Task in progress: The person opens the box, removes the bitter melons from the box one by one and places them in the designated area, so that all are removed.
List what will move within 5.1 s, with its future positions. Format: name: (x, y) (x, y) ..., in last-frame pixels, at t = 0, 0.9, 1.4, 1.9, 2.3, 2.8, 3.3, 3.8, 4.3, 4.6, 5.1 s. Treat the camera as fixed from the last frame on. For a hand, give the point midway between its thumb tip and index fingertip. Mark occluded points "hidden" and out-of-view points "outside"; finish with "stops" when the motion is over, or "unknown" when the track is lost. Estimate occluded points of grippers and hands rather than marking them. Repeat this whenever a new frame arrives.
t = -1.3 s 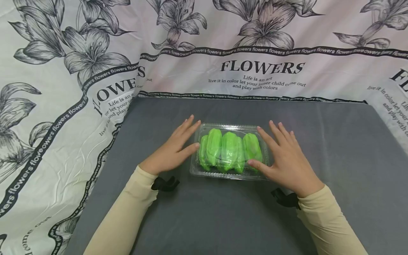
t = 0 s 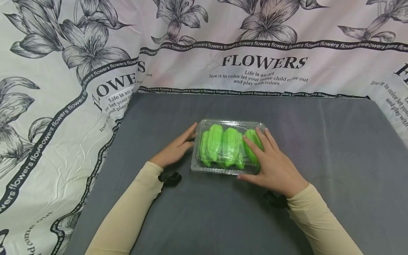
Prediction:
right hand: (243, 156) (246, 156) (246, 156) (250, 156) (251, 158) (254, 160) (257, 163) (258, 162) (259, 160) (258, 158) (262, 146)

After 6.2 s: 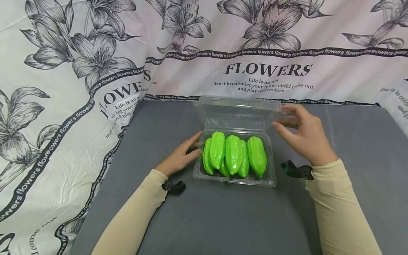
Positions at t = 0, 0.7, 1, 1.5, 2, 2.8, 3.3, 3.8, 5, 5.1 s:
clear plastic clamshell box: (237, 142) (236, 135) (236, 132) (235, 133) (234, 133) (235, 137) stops
right hand: (279, 116) (275, 106) (275, 106) (273, 109) (270, 113) (268, 117) stops

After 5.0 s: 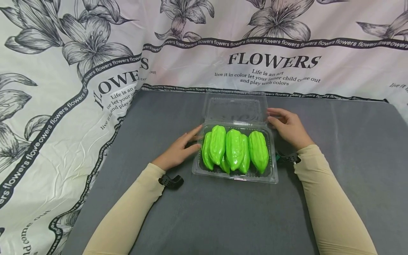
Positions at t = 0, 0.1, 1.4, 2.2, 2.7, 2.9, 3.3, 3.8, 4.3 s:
right hand: (271, 113) (271, 113) (261, 119) (244, 137) (242, 151) (241, 153) stops

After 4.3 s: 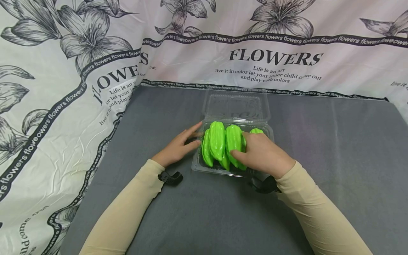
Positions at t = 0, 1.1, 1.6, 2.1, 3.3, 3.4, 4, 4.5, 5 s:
green bitter melon: (235, 145) (261, 113) (272, 106) (279, 104) (279, 111) (279, 111) (277, 111) (274, 110) (274, 110)
right hand: (239, 152) (264, 116) (274, 108) (282, 105) (282, 118) (282, 119) (282, 114) (283, 111) (283, 111)

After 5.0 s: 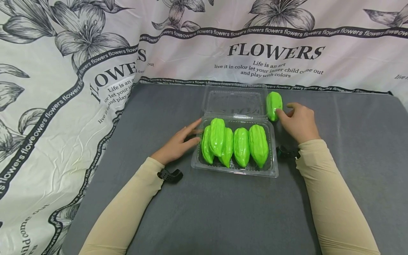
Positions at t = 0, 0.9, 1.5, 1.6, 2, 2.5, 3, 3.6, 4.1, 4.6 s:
green bitter melon: (258, 145) (258, 145) (258, 145) (258, 145) (258, 145) (258, 145) (258, 144) (258, 145) (257, 143) (257, 131)
right hand: (284, 106) (281, 109) (273, 113) (270, 116) (268, 137) (261, 144) (259, 149) (261, 148) (263, 148) (263, 135)

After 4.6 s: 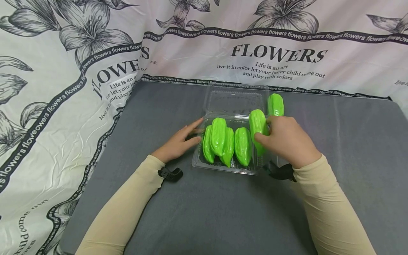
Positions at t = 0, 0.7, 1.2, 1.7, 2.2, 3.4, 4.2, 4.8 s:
green bitter melon: (258, 132) (275, 112) (286, 105) (295, 99) (298, 103) (294, 109) (290, 109) (290, 109)
right hand: (265, 135) (279, 114) (291, 103) (301, 99) (304, 103) (301, 111) (300, 104) (299, 104)

